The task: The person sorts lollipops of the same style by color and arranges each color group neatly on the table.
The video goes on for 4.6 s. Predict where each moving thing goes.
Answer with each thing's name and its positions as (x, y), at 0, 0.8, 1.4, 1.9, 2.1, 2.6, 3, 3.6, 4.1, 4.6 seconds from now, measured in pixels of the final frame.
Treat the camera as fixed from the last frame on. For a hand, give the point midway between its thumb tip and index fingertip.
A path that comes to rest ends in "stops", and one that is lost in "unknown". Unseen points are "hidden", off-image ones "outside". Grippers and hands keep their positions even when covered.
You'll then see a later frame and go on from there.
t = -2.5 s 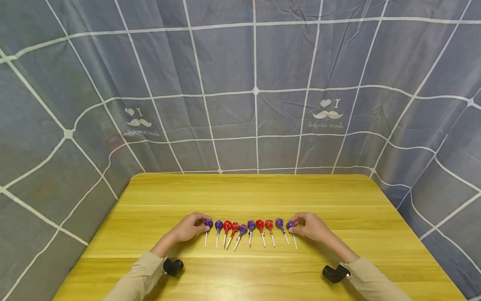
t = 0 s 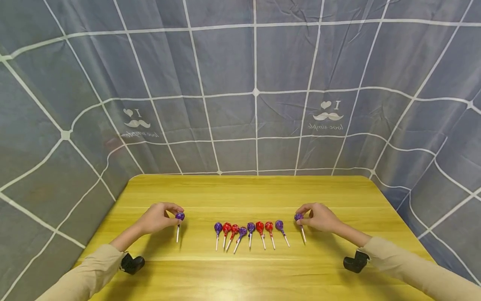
purple lollipop: (180, 219) (203, 198) (215, 190) (219, 186) (219, 184) (225, 180) stops
purple lollipop: (299, 220) (284, 202) (270, 193) (258, 187) (256, 184) (247, 179) (243, 177) (236, 179) stops
left hand: (179, 217) (201, 196) (213, 189) (218, 184) (217, 182) (222, 178) stops
right hand: (294, 219) (281, 201) (267, 191) (255, 187) (253, 183) (244, 178) (240, 176) (234, 179) stops

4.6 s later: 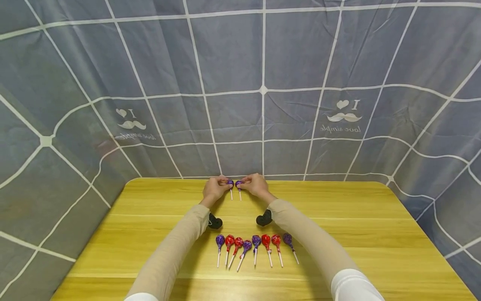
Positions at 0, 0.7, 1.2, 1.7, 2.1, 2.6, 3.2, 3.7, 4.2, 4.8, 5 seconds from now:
left hand: (228, 183) (228, 184) (228, 183) (227, 183) (225, 181) (223, 189) (219, 205) (223, 218) (222, 227) (227, 234) (228, 234)
right hand: (237, 184) (236, 184) (236, 184) (238, 184) (244, 182) (254, 187) (270, 201) (275, 216) (279, 227) (275, 236) (274, 237)

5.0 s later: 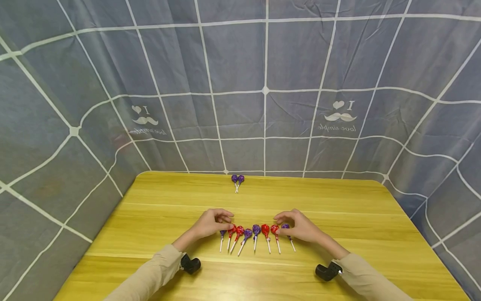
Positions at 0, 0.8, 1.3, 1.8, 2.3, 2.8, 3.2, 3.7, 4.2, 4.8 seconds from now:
red lollipop: (232, 231) (231, 230) (231, 230) (231, 231) (231, 230) (231, 229) (230, 226) (228, 219) (224, 213) (225, 204)
red lollipop: (275, 232) (275, 231) (275, 231) (275, 231) (275, 229) (275, 229) (275, 226) (276, 225) (277, 219) (264, 207)
left hand: (231, 223) (233, 227) (231, 229) (231, 230) (231, 230) (231, 228) (231, 226) (228, 219) (223, 213) (223, 202)
right hand: (273, 226) (271, 229) (269, 230) (270, 230) (270, 229) (270, 229) (271, 227) (272, 225) (272, 220) (260, 208)

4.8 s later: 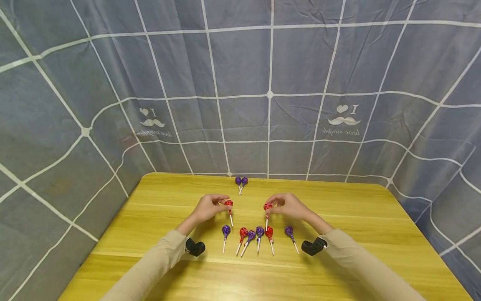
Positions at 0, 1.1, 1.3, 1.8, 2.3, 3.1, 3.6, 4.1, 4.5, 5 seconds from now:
red lollipop: (228, 206) (233, 195) stops
red lollipop: (268, 208) (249, 194) (247, 194) (244, 195) (243, 196) stops
left hand: (227, 203) (231, 192) (233, 193) stops
right hand: (264, 209) (245, 193) (245, 193) (241, 195) stops

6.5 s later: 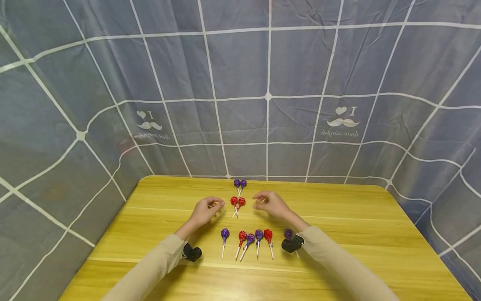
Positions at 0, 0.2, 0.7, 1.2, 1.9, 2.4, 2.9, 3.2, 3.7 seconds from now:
left hand: (221, 204) (221, 210) (219, 222) (221, 231) stops
right hand: (251, 203) (255, 206) (259, 218) (258, 230) (255, 232) stops

